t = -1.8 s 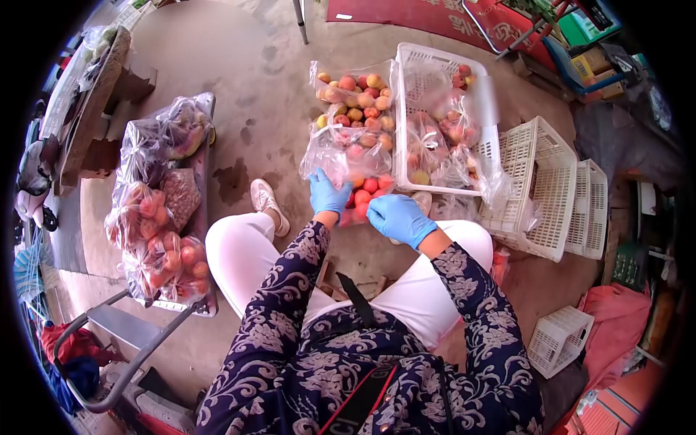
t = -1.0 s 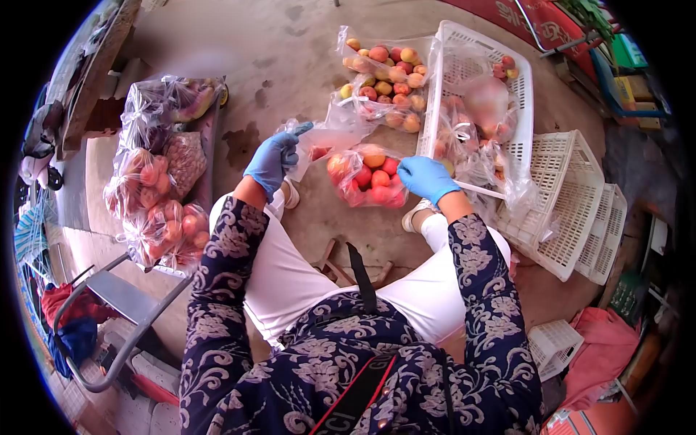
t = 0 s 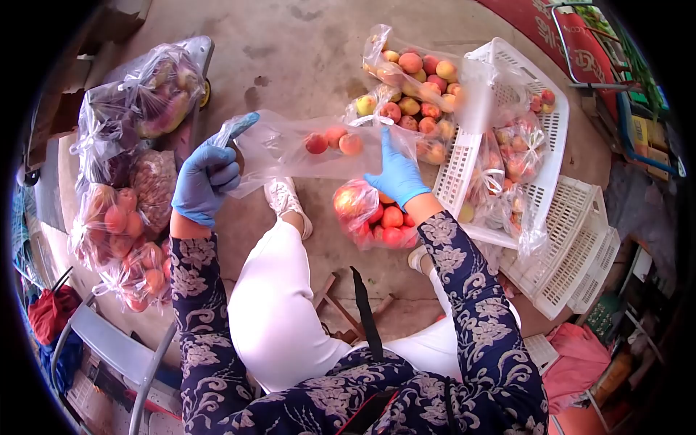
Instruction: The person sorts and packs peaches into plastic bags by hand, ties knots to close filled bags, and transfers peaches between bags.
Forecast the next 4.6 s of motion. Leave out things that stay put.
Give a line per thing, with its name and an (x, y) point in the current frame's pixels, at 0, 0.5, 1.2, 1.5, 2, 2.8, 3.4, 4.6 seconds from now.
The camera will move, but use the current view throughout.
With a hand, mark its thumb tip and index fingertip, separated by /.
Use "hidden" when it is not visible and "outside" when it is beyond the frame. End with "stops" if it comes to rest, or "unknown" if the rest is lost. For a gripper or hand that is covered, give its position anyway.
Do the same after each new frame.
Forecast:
clear plastic bag with a few peaches: (321, 147) (320, 141) (297, 153) (301, 153) (304, 148) (339, 127) (337, 130) (297, 136)
small reddish peach: (350, 144) (350, 144) (312, 151) (311, 144) (342, 126) (394, 100) hidden hidden
left hand: (224, 153)/(251, 121) (248, 143)/(266, 113) (259, 149)/(279, 119) (246, 145)/(265, 118) (253, 136)/(269, 114) (291, 110)/(300, 98) (289, 114)/(300, 108) (375, 38)/(385, 34)
right hand: (368, 175)/(391, 128) (373, 151)/(382, 124) (310, 150)/(311, 142) (312, 151)/(308, 132) (310, 140)/(314, 135) (388, 115)/(385, 100) (423, 85)/(437, 73) (433, 76)/(445, 71)

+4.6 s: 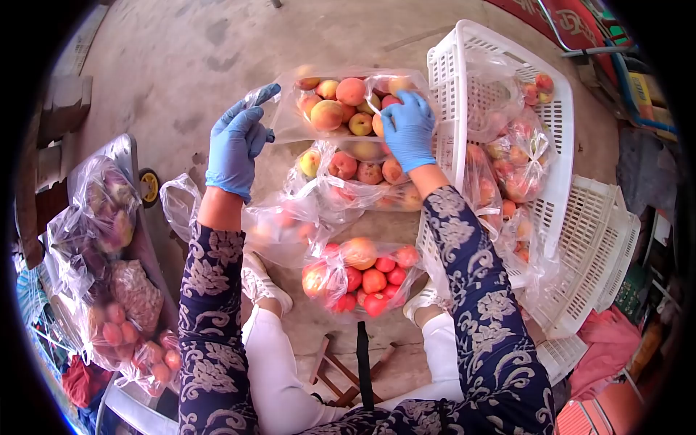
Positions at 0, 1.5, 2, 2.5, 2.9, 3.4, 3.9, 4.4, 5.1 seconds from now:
clear plastic bag full of peaches: (350, 105) (301, 71) (295, 78) stops
pink-red peach: (343, 165) (343, 165) (343, 165) (334, 168) (358, 167) (330, 178) (318, 171) stops
left hand: (257, 109)/(273, 91) (229, 115)/(220, 105) (320, 197)/(325, 193) (310, 197)/(315, 195) (309, 196)/(318, 193) (283, 194)/(294, 191) (283, 187)/(292, 182) stops
right hand: (379, 112)/(394, 99) (423, 75)/(423, 67) (350, 223)/(349, 210) (333, 175)/(345, 162) (380, 154)/(358, 158) (332, 185)/(336, 159) (309, 163)/(310, 158) (310, 160)/(311, 155) (310, 170)/(313, 161)

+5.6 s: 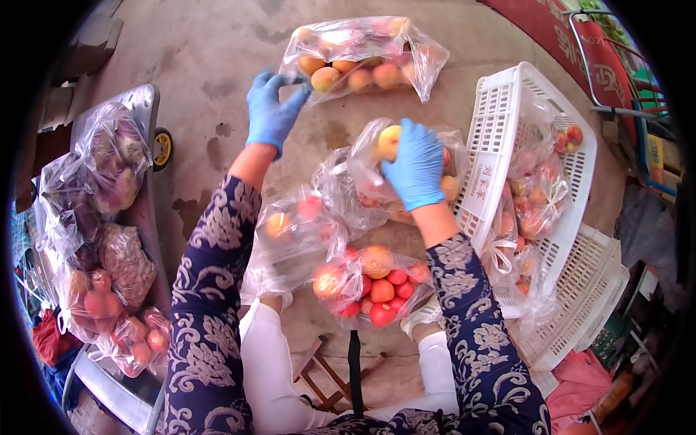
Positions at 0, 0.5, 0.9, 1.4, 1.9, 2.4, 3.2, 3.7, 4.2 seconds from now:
clear plastic bag full of peaches: (361, 60) (360, 58) (369, 66) (368, 78) (365, 78) (363, 71) (348, 109) (335, 110) (342, 105)
knotted plastic bag of blemished peaches: (386, 176) (363, 171) (363, 171) (404, 184) (395, 187) stops
yellow-green peach: (391, 141) (330, 48) (293, 134) stops
orange-yellow peach: (448, 187) (448, 187) (448, 187) (448, 187) (442, 186) (446, 171) (316, 131) (323, 135) (327, 145)
left hand: (307, 91)/(288, 79) (296, 66)/(308, 43) (287, 72)/(296, 50) (282, 95)/(292, 77) (292, 91)/(303, 79) (288, 89)/(298, 71) (273, 179)/(287, 128) (267, 168)/(282, 119) (305, 163)/(293, 126)
right hand: (393, 152)/(404, 131) (322, 53)/(337, 46) (443, 120)/(442, 123) (434, 244)/(434, 241) (442, 184)/(444, 182) (451, 170)/(441, 158) (312, 141)/(317, 110) (342, 121)/(319, 113) (346, 113)/(324, 118)

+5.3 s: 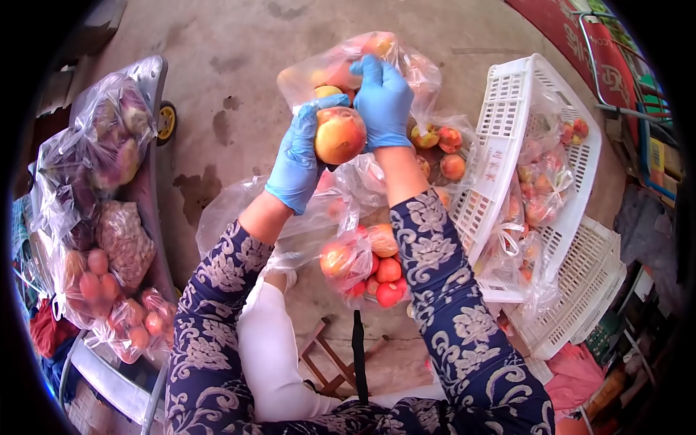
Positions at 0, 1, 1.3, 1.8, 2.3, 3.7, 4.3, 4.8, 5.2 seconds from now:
clear plastic bag full of peaches: (357, 76) (355, 79) (357, 78) (358, 78) (357, 79) (378, 91) stops
orange-yellow peach: (339, 135) (328, 124) (331, 125) (346, 161) (338, 82) hidden hidden hidden hidden
left hand: (305, 106)/(336, 103) (298, 99)/(326, 100) (302, 101)/(326, 102) (333, 141)/(340, 126) (295, 115)/(296, 82) (303, 119)/(312, 93) (306, 121)/(310, 98) (313, 127)/(320, 105) (315, 121)/(322, 101)
right hand: (368, 58)/(359, 68) (329, 156)/(339, 132) (332, 156)/(337, 139) (364, 137)/(340, 127) (337, 58)/(330, 69) (399, 155)/(408, 142) (385, 148)/(402, 128) (364, 216)/(361, 196) (405, 162)/(402, 153)

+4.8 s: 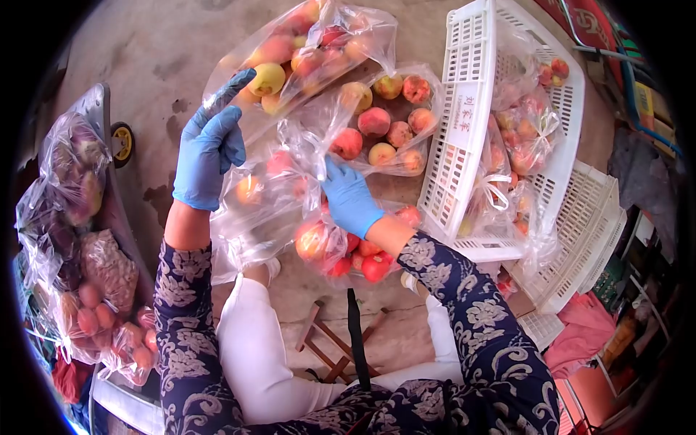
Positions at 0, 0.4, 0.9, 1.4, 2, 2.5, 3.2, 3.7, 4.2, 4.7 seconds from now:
clear plastic bag full of peaches: (302, 57) (300, 55) (285, 48) (281, 50) (276, 53) (265, 47) (298, 73) (302, 66) (304, 60) (287, 51)
spotted yellow peach: (356, 97) (356, 97) (372, 100) (366, 98) (365, 103) (236, 68) (241, 65) stops
red and yellow peach: (382, 156) (382, 156) (382, 156) (382, 156) (382, 156) (382, 156) (382, 156) (387, 146) (392, 139) (365, 134)
left hand: (235, 111)/(243, 86) (234, 105)/(244, 81) (209, 105)/(210, 67) (207, 106)/(211, 69) (213, 109)/(218, 70) (213, 103)/(215, 66) (228, 106)/(228, 72) (224, 106)/(227, 73) (227, 104)/(236, 71) (218, 98)/(216, 66)
right hand: (329, 191)/(322, 171) (360, 125)/(355, 115) (375, 100)/(375, 86) (393, 79)/(345, 90) (387, 84)/(347, 98) (218, 82)/(223, 48) (373, 184)/(369, 170) (369, 148)/(378, 132) (432, 123)/(377, 114) (372, 126)/(359, 112)

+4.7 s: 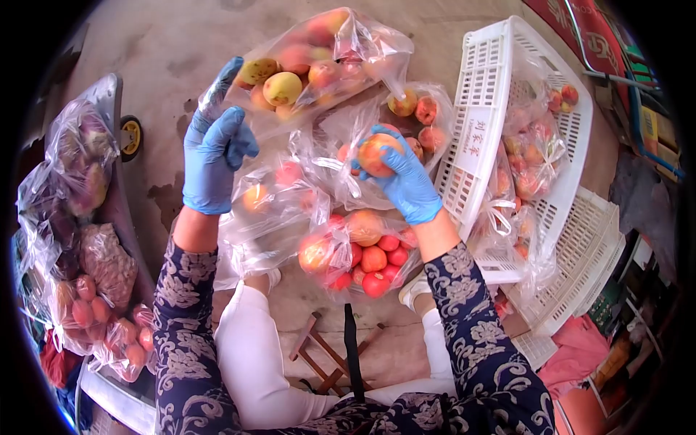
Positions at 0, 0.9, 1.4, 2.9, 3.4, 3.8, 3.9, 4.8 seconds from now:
clear plastic bag with a few peaches: (268, 213) (268, 213) (268, 213) (268, 213) (268, 213) (268, 213) (268, 213) (199, 175)
clear plastic bag full of peaches: (315, 67) (272, 67) (300, 56) (337, 10) outside (391, 3) (391, 3) hidden
yellow-green peach: (283, 88) (283, 88) (281, 86) (389, 177) stops
red and yellow peach: (380, 154) (329, 45) (323, 44) hidden hidden hidden hidden hidden
left hand: (238, 107)/(237, 72) (202, 90)/(228, 63) (213, 97)/(237, 71) unknown
right hand: (388, 148)/(375, 132) (325, 37)/(337, 27) (276, 96)/(286, 71) outside outside unknown

